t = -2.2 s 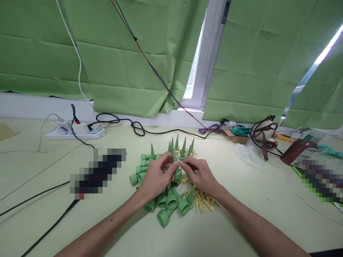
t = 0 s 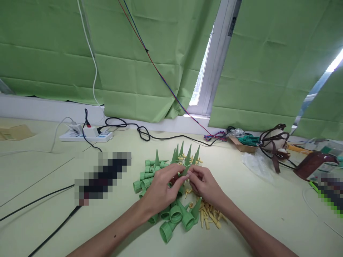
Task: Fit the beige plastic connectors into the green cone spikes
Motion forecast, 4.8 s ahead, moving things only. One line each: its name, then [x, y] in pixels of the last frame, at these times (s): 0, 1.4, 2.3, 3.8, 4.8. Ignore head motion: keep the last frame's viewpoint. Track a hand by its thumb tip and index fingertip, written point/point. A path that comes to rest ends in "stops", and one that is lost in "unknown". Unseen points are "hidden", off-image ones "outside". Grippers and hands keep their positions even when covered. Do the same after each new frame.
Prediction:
green cone spike: [183, 177] [182, 180] [182, 178] [185, 171] [188, 173]
left hand: [185, 175]/[186, 173] [186, 172]/[182, 177] [186, 171]/[182, 175] [185, 167]/[179, 185] [190, 176]/[185, 172]
right hand: [186, 171]/[191, 182] [187, 173]/[190, 183] [187, 172]/[189, 181] [192, 171]/[190, 176] [195, 168]/[196, 178]

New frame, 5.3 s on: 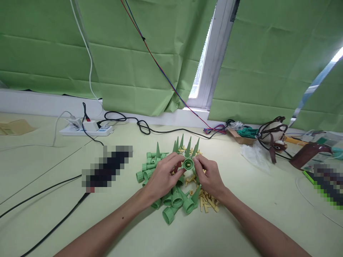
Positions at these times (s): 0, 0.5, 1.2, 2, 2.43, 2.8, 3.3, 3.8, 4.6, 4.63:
left hand: [183, 167]/[186, 166] [182, 157]/[179, 172] [186, 161]/[186, 166] [185, 166]/[186, 167] [184, 167]/[190, 164] [184, 166]/[190, 162] [184, 168]/[192, 166] [183, 157]/[179, 173] [191, 169]/[180, 174] [191, 169]/[180, 174]
right hand: [194, 160]/[198, 171] [194, 160]/[193, 166] [192, 161]/[190, 167] [190, 162]/[190, 168] [189, 161]/[189, 167] [190, 160]/[190, 168] [190, 159]/[196, 172] [193, 157]/[196, 168] [195, 158]/[199, 171] [195, 158]/[199, 171]

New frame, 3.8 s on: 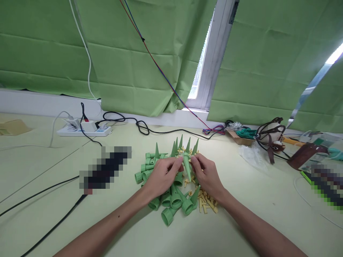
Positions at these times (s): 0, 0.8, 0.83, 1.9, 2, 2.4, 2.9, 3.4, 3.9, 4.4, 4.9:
beige plastic connector: hidden hidden hidden hidden hidden hidden [188, 164] [189, 164] [186, 170] [186, 173] [186, 175]
left hand: [182, 158]/[178, 173] [190, 169]/[179, 174] [190, 170]/[179, 174] [182, 157]/[172, 170] [183, 157]/[174, 172] [186, 160]/[185, 170] [185, 164]/[185, 163] [185, 165]/[186, 159] [183, 160]/[183, 167] [184, 161]/[183, 171] [185, 163]/[181, 173]
right hand: [192, 158]/[195, 169] [194, 159]/[198, 172] [194, 159]/[198, 172] [191, 161]/[191, 170] [191, 161]/[191, 170] [191, 161]/[192, 169] [190, 162]/[195, 172] [190, 160]/[197, 173] [183, 172]/[195, 179] [187, 175]/[195, 180] [187, 178]/[195, 179]

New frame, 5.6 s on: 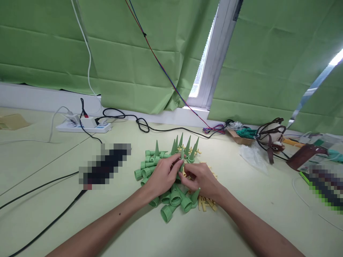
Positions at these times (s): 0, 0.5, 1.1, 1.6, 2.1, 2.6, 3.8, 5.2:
green cone spike: [181, 166] [180, 167] [178, 172] [179, 175] stops
beige plastic connector: [184, 173] [183, 170] [183, 165] [181, 164] [180, 165] hidden hidden hidden
beige plastic connector: hidden hidden hidden hidden hidden [186, 180] [186, 167] [184, 162]
left hand: [184, 160]/[181, 169] [183, 159]/[184, 166] [181, 156]/[180, 158] [178, 158]/[177, 160] [178, 160]/[178, 160] [179, 160]/[178, 157] [186, 171]/[187, 170] [181, 161]/[183, 163]
right hand: [184, 174]/[193, 178] [181, 174]/[191, 178] [181, 171]/[188, 173] [188, 169]/[185, 168] [187, 175]/[188, 177] [185, 180]/[187, 181] [189, 165]/[191, 170] [186, 164]/[183, 166]

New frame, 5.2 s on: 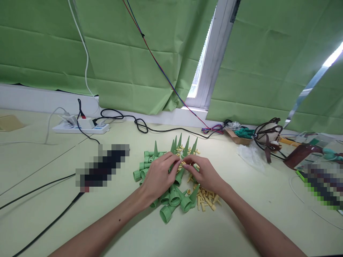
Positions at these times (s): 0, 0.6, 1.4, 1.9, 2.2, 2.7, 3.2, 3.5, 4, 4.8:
green cone spike: hidden hidden hidden [172, 153] [171, 151] [170, 151] [170, 151] [174, 155] [176, 161] [174, 168]
beige plastic connector: [183, 163] [186, 158] [186, 158] [188, 157] [187, 159] [187, 160] stops
left hand: [180, 161]/[182, 164] [174, 153]/[172, 147] [178, 163]/[174, 166] [178, 153]/[177, 160] [178, 152]/[180, 153] [177, 151]/[176, 158] [176, 152]/[172, 162] [180, 154]/[177, 163] [184, 164]/[184, 160] [182, 165]/[186, 165]
right hand: [185, 164]/[182, 166] [188, 159]/[187, 159] [190, 158]/[186, 157] [191, 159]/[188, 157] [190, 161]/[187, 160] [190, 162]/[187, 162] stops

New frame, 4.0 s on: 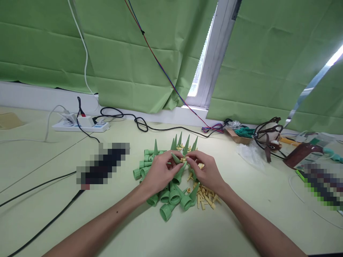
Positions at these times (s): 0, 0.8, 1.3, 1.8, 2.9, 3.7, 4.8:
green cone spike: [176, 159] [174, 167] [174, 167] [174, 168] [173, 168] hidden hidden
left hand: [184, 162]/[184, 159] [182, 163]/[186, 164] [180, 164]/[186, 165] [182, 164]/[186, 166] [184, 165]/[186, 165] stops

